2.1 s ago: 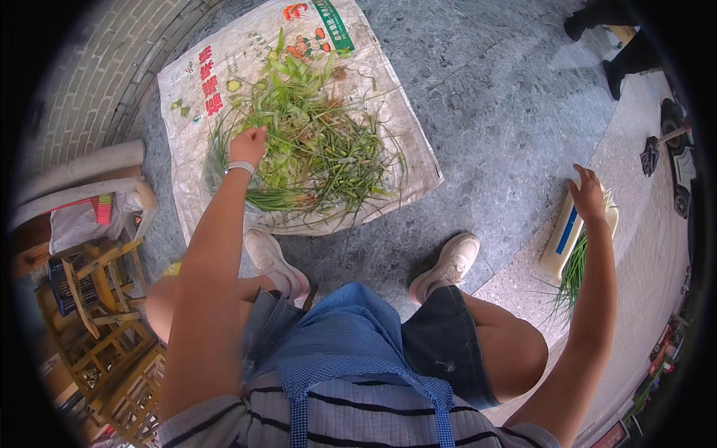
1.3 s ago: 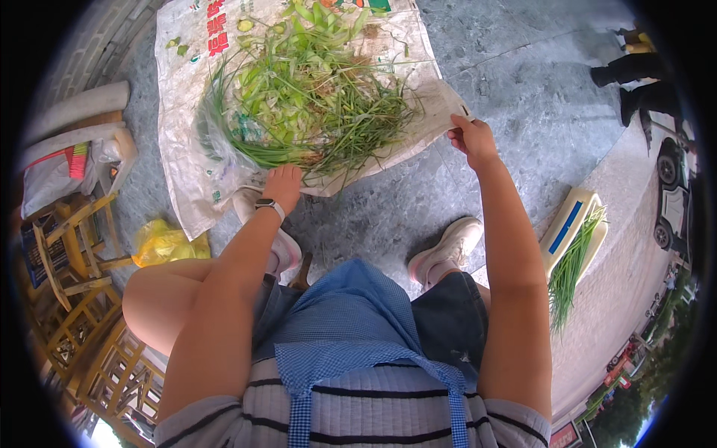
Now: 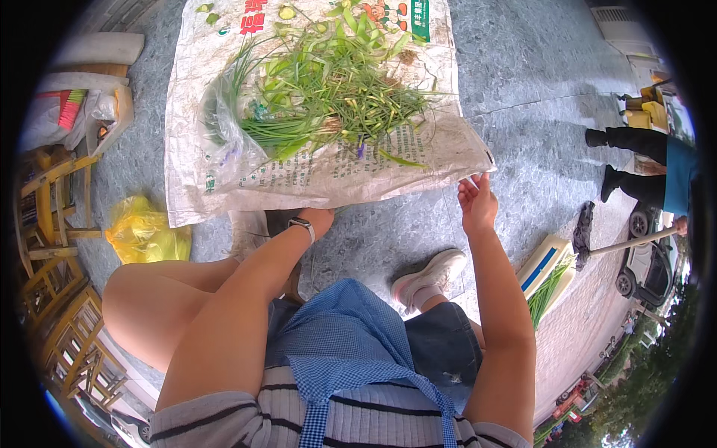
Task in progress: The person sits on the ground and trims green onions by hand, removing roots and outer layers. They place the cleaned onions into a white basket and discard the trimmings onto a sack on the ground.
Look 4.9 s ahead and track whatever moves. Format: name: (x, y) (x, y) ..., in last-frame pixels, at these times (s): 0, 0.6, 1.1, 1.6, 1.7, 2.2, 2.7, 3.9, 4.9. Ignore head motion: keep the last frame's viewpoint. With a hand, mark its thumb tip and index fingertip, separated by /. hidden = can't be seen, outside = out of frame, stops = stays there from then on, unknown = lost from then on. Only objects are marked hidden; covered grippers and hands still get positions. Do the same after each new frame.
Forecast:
white printed woven sack: (319, 101) (348, 92) (324, 99) (330, 92) (335, 106) (339, 98) (349, 48) outside (337, 10)
left hand: (330, 214)/(332, 207) (355, 215)/(351, 223) (298, 129)/(302, 133) (352, 36)/(352, 42) (352, 54)/(351, 61) (335, 122)/(327, 133) (341, 105)/(340, 118) (371, 14)/(375, 26) outside/(441, 0)
right hand: (485, 173)/(471, 175) (510, 247)/(508, 248) (518, 250)/(520, 238) (338, 263)/(331, 258) (314, 268)/(307, 264) (380, 244)/(384, 237) (430, 173)/(435, 140) (512, 2)/(510, 5) outside

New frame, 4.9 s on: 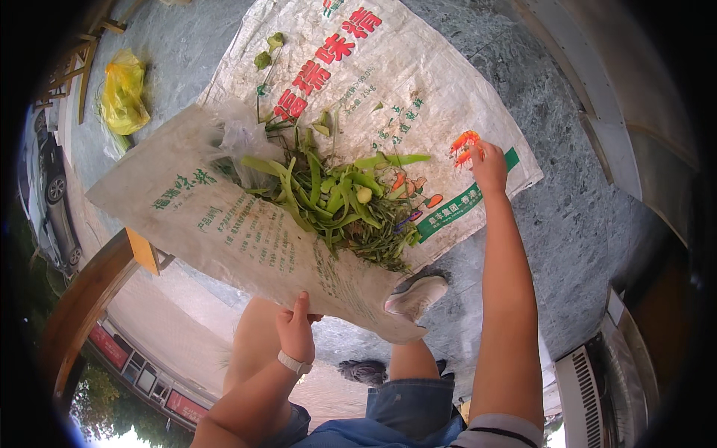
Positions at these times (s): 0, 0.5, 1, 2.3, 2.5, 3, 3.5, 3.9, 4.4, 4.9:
white printed woven sack: (330, 174) (303, 160) (281, 150) (92, 245) (98, 278) (118, 306) (111, 314) (115, 319) (127, 312) (124, 301)
left hand: (302, 294)/(313, 302) (299, 275)/(316, 289) (298, 275)/(321, 301) (77, 366)/(78, 373) (94, 376)/(92, 378) (111, 363)/(111, 359) (120, 367)/(119, 363) (118, 366)/(118, 363) (130, 348)/(129, 347) (130, 334)/(130, 334)
right hand: (472, 147)/(482, 141) (472, 92)/(484, 92) (386, 136)/(375, 108) unknown

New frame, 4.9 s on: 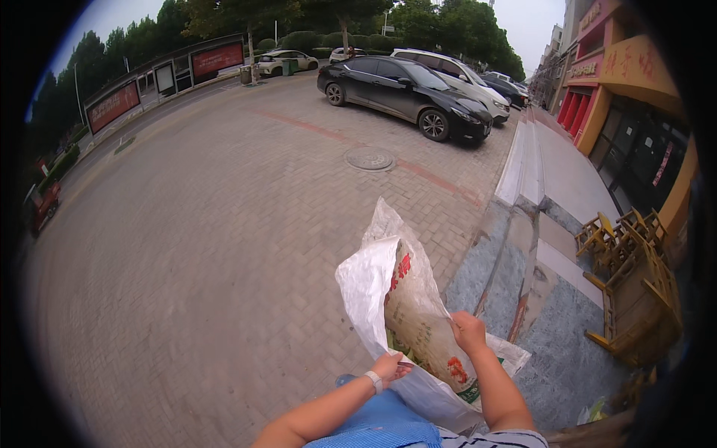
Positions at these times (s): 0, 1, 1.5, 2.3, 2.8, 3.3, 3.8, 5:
white printed woven sack: (409, 314) (364, 281) (359, 283) (373, 280) (358, 287) stops
bunch of untrimmed green onions: hidden hidden hidden hidden (353, 282) (354, 273) (339, 282) (328, 269)
clear plastic bag: (352, 274) (352, 274) (352, 274) (352, 274) (352, 274) (352, 274) (352, 274) (321, 280)
left hand: (399, 353)/(404, 358) (339, 284)/(339, 289) (326, 269)/(326, 274) (318, 257)/(317, 259) (327, 267)/(327, 267) (308, 270)/(309, 273) (313, 272)/(316, 273) (338, 279)/(336, 284)
right hand: (451, 320)/(450, 317) (374, 271)/(377, 269) (376, 271)/(377, 272) (328, 290)/(335, 292) (317, 287)/(315, 289) (350, 281)/(357, 280) (336, 290)/(337, 290) (326, 270)/(327, 271)

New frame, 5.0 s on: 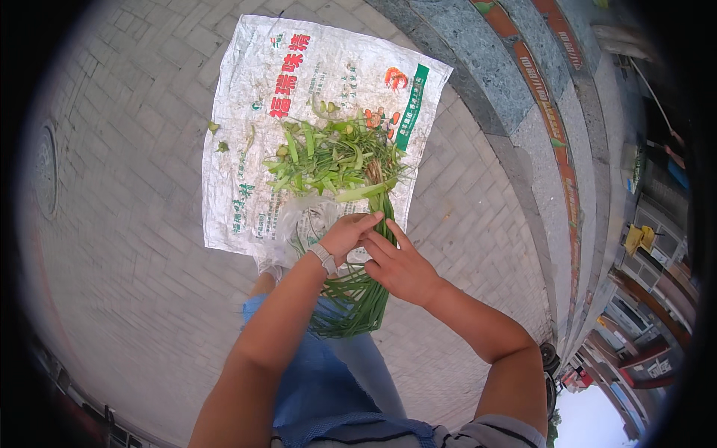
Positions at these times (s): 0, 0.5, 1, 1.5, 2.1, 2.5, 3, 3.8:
bunch of untrimmed green onions: (375, 263) (492, 323) (568, 445) hidden (610, 405) (609, 431) outside (616, 442)
left hand: (377, 219)/(378, 217) (504, 282)/(527, 233) (497, 384)/(546, 313) unknown
right hand: (378, 270)/(382, 267) (482, 337)/(506, 259) outside/(552, 424) unknown

